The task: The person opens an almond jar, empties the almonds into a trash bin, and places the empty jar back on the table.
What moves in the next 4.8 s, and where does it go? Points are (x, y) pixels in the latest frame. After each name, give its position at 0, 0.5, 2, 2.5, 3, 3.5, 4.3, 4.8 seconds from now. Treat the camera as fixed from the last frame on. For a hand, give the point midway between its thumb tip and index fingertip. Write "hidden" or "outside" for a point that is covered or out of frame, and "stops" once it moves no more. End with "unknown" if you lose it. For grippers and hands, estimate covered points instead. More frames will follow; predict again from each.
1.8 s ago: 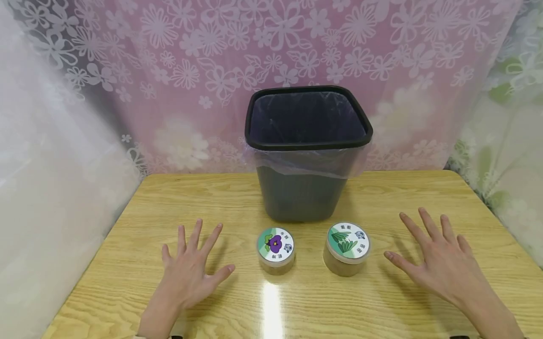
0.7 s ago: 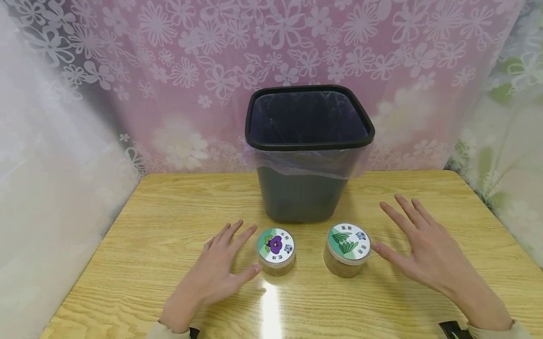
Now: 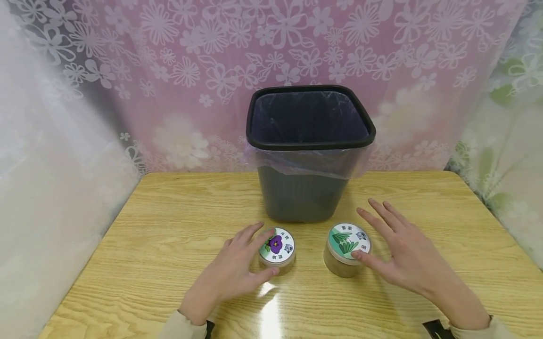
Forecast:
clear plastic almond jar: (277, 258) (277, 258) (280, 253) (279, 248) (279, 245) (277, 244) (271, 252) (276, 251)
jar lid with purple flower label: (277, 246) (277, 246) (270, 244) (263, 240) (261, 235) (257, 235) (254, 243) (259, 242)
left hand: (283, 248) (294, 249) (289, 245) (281, 241) (277, 233) (272, 230) (267, 237) (270, 237)
right hand: (359, 231) (351, 236) (342, 241) (336, 241) (316, 242) (294, 246) (277, 254) (279, 252)

